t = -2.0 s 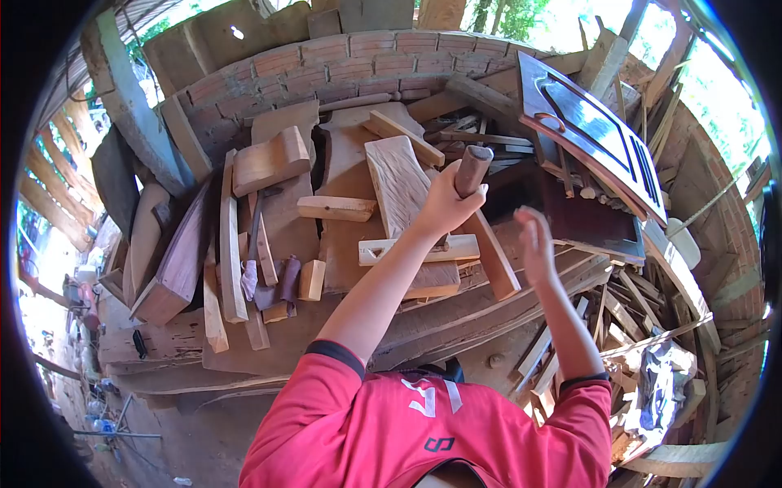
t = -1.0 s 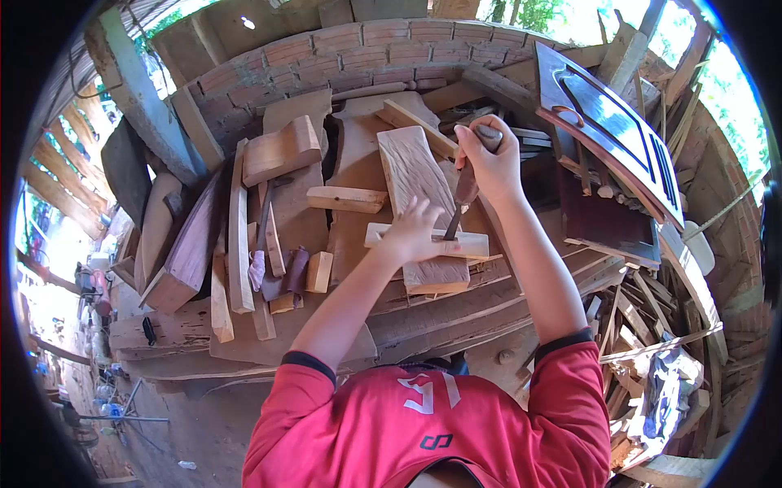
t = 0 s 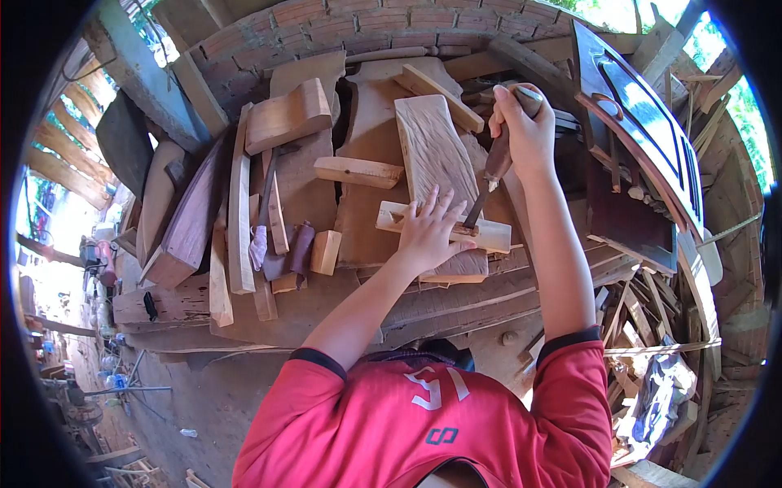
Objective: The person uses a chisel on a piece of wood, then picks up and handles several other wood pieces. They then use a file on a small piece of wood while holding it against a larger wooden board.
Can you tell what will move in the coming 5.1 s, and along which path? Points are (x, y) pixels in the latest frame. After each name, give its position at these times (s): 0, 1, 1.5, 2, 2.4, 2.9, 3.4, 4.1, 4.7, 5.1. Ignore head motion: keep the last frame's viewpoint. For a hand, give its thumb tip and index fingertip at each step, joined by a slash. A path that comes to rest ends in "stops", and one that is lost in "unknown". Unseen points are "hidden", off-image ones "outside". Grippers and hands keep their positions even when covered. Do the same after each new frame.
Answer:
chisel with dark wooden handle: (496, 166) (501, 166) (499, 152) (499, 146) (501, 143) (509, 146) (514, 154) (526, 182) (555, 245) (549, 213)
long pale wooden block with mortise slots: (444, 228) (445, 227) (445, 227) (444, 227) (443, 227) (444, 228) (444, 227) (444, 228) (445, 219) (414, 195)
right hand: (495, 87)/(502, 99) (497, 93)/(505, 103) (495, 83)/(501, 96) (496, 78)/(500, 88) (499, 78)/(500, 86) (520, 84)/(519, 96) (530, 90)/(531, 103) (564, 123)/(563, 131) (600, 252)/(595, 261) (590, 223)/(576, 228)

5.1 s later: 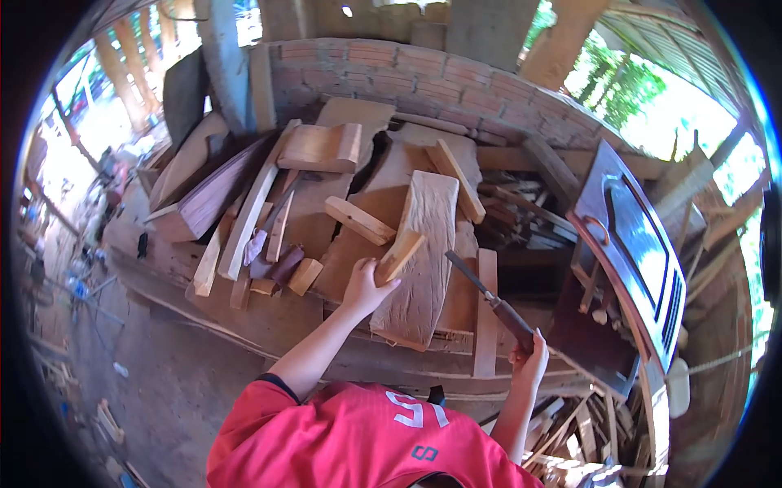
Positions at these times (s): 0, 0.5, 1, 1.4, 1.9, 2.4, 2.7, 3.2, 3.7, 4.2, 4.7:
chisel with dark wooden handle: (503, 312) (494, 277) (393, 237) (336, 230) (320, 245) stops
long pale wooden block with mortise slots: (396, 259) (342, 269) (342, 277) (338, 298) (336, 291) stops
short tan wooden block: (359, 221) (359, 221) (359, 221) (359, 221) (359, 221) (355, 221) (368, 223) (404, 330) (430, 293) (453, 178) (416, 329)
left hand: (398, 284)/(378, 259) (356, 289)/(329, 263) (355, 314)/(336, 298) (334, 341)/(321, 329) (338, 346)/(336, 335) (356, 357)/(355, 348) (358, 341)/(350, 326) (400, 378)/(375, 323) (437, 343)/(423, 297) (461, 191)/(447, 183) (428, 368)/(413, 327)
right hand: (538, 332)/(524, 333) (531, 290)/(519, 295) (426, 241)/(420, 245) (337, 232)/(337, 236) (344, 251)/(350, 255) (358, 233)/(372, 223) (369, 226)/(384, 245) (396, 360)/(412, 357) (426, 271)/(446, 253) (442, 160)/(455, 153) (407, 296)/(428, 281)

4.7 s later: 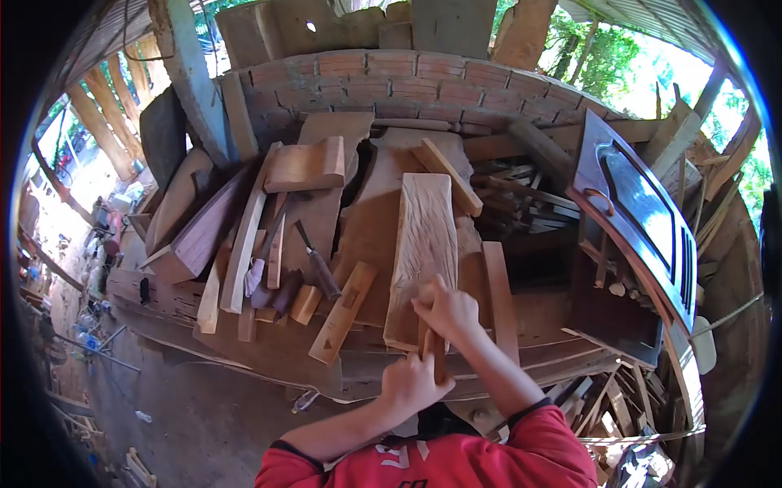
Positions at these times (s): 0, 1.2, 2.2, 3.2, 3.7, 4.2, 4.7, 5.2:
short tan wooden block: (430, 335) (400, 331) (434, 298) (439, 197) (443, 323) (435, 157) (431, 306) (429, 261)
left hand: (449, 374)/(428, 335) (414, 377)/(395, 333) (447, 342)/(428, 296) (448, 225)/(437, 191) (452, 362)/(434, 327) (438, 175)/(432, 171) (444, 344)/(425, 304) (438, 290)/(422, 252)
right hand: (416, 303)/(436, 284) (390, 306)/(413, 286) (420, 270)/(441, 254) (442, 166)/(453, 170) (437, 287)/(452, 281) (435, 134)/(444, 140) (422, 277)/(438, 267) (423, 230)/(437, 228)

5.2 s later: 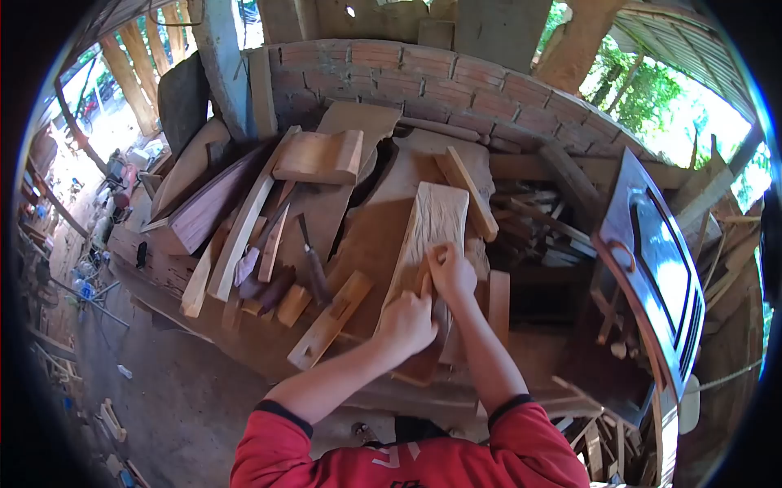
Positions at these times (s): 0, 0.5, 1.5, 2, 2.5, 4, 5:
short tan wooden block: (428, 287) (435, 198) (384, 322) (388, 325) (391, 366) (385, 377) (406, 355)
wide wooden board with wavy grain: (424, 271) (424, 271) (427, 291) (425, 289) stops
left hand: (431, 321)/(422, 278) (442, 225)/(432, 205) (386, 343)/(369, 310) (400, 353)/(377, 315) (389, 410)/(378, 371) (398, 422)/(380, 375) (414, 399)/(406, 352)
right hand: (428, 252)/(444, 251) (439, 173)/(450, 172) (430, 343)/(457, 321) unknown

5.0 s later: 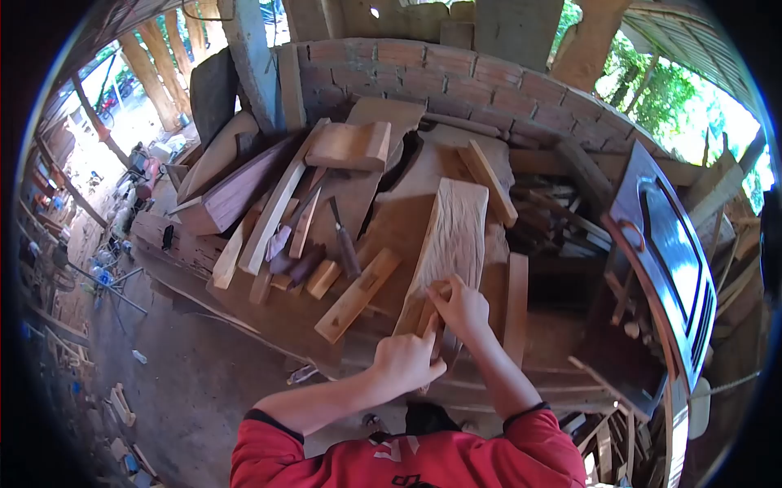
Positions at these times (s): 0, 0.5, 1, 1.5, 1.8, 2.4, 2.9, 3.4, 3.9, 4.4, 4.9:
short tan wooden block: (431, 321) (451, 264) (472, 205) (439, 372) (473, 258) (466, 292) (440, 335) (472, 165) (429, 331) (447, 217) (445, 234)
left hand: (438, 363)/(432, 317) (462, 298)/(452, 255) (479, 236)/(468, 208) (447, 411)/(437, 368) (482, 286)/(471, 252) (473, 329)/(462, 286) (444, 374)/(433, 331) (474, 187)/(464, 174) (436, 370)/(423, 327) (459, 243)/(445, 222) (452, 261)/(434, 247)
right hand: (429, 290)/(446, 283) (448, 232)/(460, 232) (471, 179)/(483, 180) (435, 342)/(454, 327) (469, 228)/(480, 224) (466, 262)/(479, 253) (437, 303)/(453, 290) (474, 146)/(481, 150) (423, 306)/(449, 289) (446, 194)/(458, 192) (439, 207)/(460, 205)

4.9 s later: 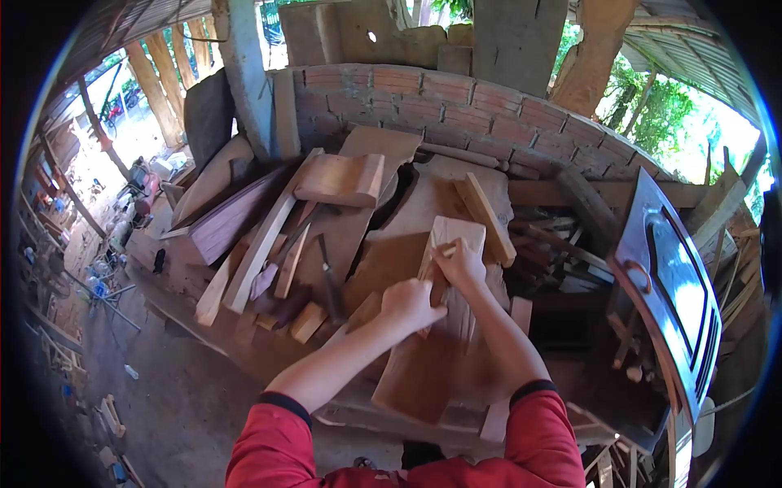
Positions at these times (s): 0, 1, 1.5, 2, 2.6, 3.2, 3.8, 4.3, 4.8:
short tan wooden block: (436, 281) (458, 210) (396, 412) (461, 231) (434, 381) (472, 258) (452, 350) (438, 348) (459, 224)
left hand: (443, 311)/(424, 295) (459, 226)/(447, 217) (399, 450)/(387, 410) (466, 246)/(453, 232) (438, 415)/(426, 374) (480, 280)/(464, 255) (460, 390)/(446, 347) (443, 405)/(431, 354) (462, 259)/(458, 215)
right hand: (431, 251)/(454, 247) (449, 176)/(464, 176) (395, 384)/(421, 363) (460, 205)/(470, 207) (433, 341)/(456, 331) (470, 229)/(484, 229) (454, 314)/(469, 308) (439, 312)/(455, 309) (463, 195)/(475, 197)

